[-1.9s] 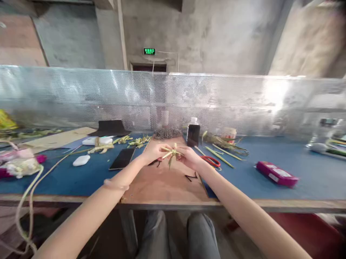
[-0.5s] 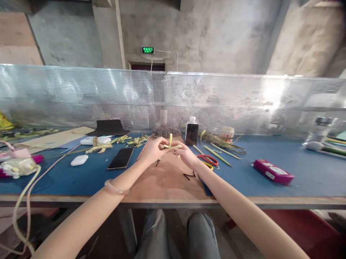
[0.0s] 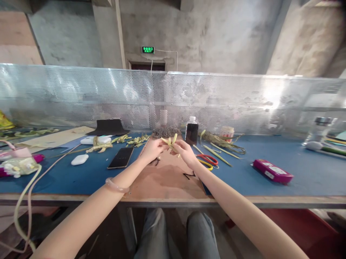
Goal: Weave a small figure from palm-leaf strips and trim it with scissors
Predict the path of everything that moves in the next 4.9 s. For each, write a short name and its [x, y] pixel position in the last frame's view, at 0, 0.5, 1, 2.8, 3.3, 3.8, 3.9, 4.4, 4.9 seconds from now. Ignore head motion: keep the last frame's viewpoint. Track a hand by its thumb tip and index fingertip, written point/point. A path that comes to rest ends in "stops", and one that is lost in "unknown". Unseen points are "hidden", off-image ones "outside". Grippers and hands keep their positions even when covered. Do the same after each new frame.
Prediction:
small woven palm-leaf figure: [171, 145] [172, 146] [172, 148] [173, 147] [169, 150] [171, 154] stops
wide pale palm leaf: [198, 150] [198, 150] [198, 150] [198, 150] [198, 150] [198, 150] [197, 148] [189, 135] [172, 151]
left hand: [170, 146]/[172, 144] [169, 143]/[171, 145] [170, 146]/[170, 148] [171, 148]/[171, 147] [174, 150]/[174, 151] [172, 153]/[170, 151] [172, 154]/[170, 152] [167, 143]/[166, 138] [167, 141]/[168, 147]
right hand: [174, 144]/[171, 144] [174, 143]/[176, 146] [171, 146]/[174, 149] [174, 144]/[171, 146] [172, 146]/[166, 147] [196, 145]/[198, 143] [197, 145]/[200, 143] [193, 132]/[190, 132] [197, 141]/[198, 139]

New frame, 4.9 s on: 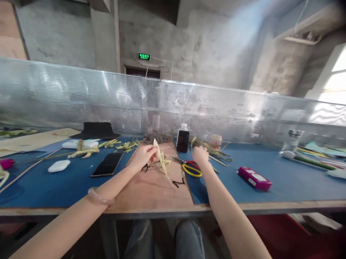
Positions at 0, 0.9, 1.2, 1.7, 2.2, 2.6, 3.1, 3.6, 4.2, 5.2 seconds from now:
wide pale palm leaf: [162, 160] [180, 158] [160, 155] [163, 157] [161, 153] [151, 144] [152, 148] [149, 166] [152, 174] [154, 176]
left hand: [159, 149]/[159, 154] [175, 132]/[180, 132] [158, 135]/[162, 135] [162, 144]/[166, 142] [160, 145]/[161, 146] [146, 138]/[147, 139] [135, 129]/[144, 141] [167, 154]/[165, 158] [171, 153]/[171, 158] [167, 150]/[169, 157]
right hand: [188, 149]/[189, 147] [176, 155]/[173, 155] [158, 146]/[160, 148] [160, 147]/[161, 152] [160, 146]/[161, 151] [162, 151]/[162, 149] [174, 146]/[172, 144] [172, 145]/[172, 145] [167, 147]/[167, 151] [167, 148]/[164, 150]

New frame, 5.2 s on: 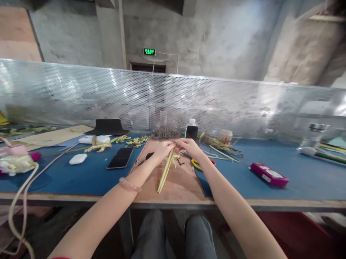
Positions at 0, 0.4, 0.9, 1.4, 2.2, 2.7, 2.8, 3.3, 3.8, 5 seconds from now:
wide pale palm leaf: [167, 168] [174, 170] [178, 156] [167, 143] [171, 132] [173, 132] [173, 131] [175, 132] [176, 133] [171, 138]
left hand: [176, 144]/[178, 151] [175, 145]/[176, 151] [169, 139]/[170, 142] [156, 132]/[156, 131] [173, 145]/[174, 135] [175, 146]/[174, 132] [174, 146]/[174, 131] [172, 143]/[175, 139] [173, 144]/[176, 140] [167, 143]/[170, 136]
right hand: [176, 142]/[173, 144] [175, 141]/[175, 145] [175, 150]/[172, 147] [177, 153]/[172, 146] [176, 148]/[170, 136] [174, 149]/[172, 132] [175, 149]/[173, 131] [179, 147]/[178, 132] [177, 149]/[177, 133] [174, 153]/[173, 135]

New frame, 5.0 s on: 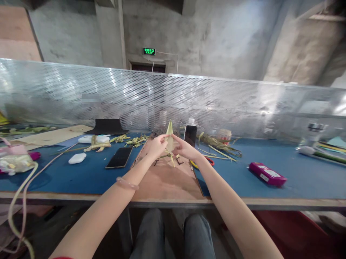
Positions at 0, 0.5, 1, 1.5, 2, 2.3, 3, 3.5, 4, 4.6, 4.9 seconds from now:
wide pale palm leaf: [170, 137] [169, 137] [168, 137] [171, 140] [172, 141] [171, 141] [171, 143] [170, 149] [171, 149] stops
left hand: [165, 143]/[169, 135] [169, 142]/[171, 136] [168, 144]/[171, 133] [168, 145]/[173, 135] [168, 143]/[172, 135] [170, 142]/[170, 136] [166, 142]/[170, 136] [171, 144]/[171, 139] [170, 144]/[173, 135] [173, 145]/[175, 135] [173, 146]/[175, 135]
right hand: [173, 153]/[172, 134] [175, 154]/[171, 135] [176, 152]/[172, 134] [175, 147]/[173, 135] [177, 149]/[171, 137] [176, 150]/[170, 136] [178, 151]/[171, 137] [171, 150]/[172, 143] [175, 147]/[173, 140] [175, 145]/[176, 138] [176, 145]/[176, 135]

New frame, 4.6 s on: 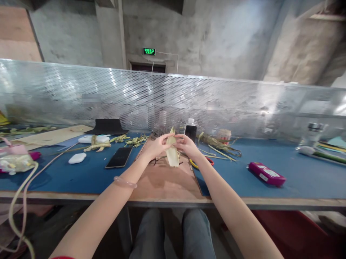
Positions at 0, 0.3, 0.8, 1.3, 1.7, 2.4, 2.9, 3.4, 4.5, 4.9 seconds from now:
wide pale palm leaf: [172, 149] [172, 150] [172, 154] [172, 155] [173, 157] [172, 162] [172, 163] [173, 165] [168, 165] [168, 165]
left hand: [172, 145]/[175, 134] [172, 146]/[175, 135] [171, 148]/[178, 138] [172, 145]/[176, 140] [171, 144]/[176, 139] [171, 150]/[180, 144] [172, 150]/[181, 146] [174, 148]/[175, 144] [173, 141]/[174, 144] [171, 141]/[172, 142]
right hand: [174, 145]/[175, 138] [175, 145]/[175, 135] [174, 144]/[175, 135] [175, 145]/[172, 139] [178, 142]/[174, 142] [180, 135]/[177, 141] [179, 137]/[176, 141] [177, 140]/[174, 139] [174, 142]/[172, 142] [174, 142]/[175, 141]

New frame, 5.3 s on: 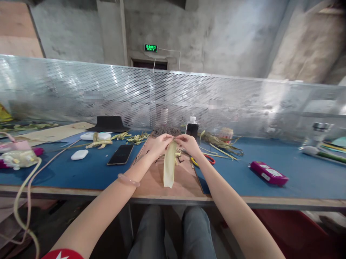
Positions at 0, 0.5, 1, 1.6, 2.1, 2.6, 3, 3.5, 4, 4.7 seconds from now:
wide pale palm leaf: [170, 163] [169, 163] [171, 164] [173, 165] [174, 165] [173, 165] [176, 165] [177, 166] [172, 167] [170, 165]

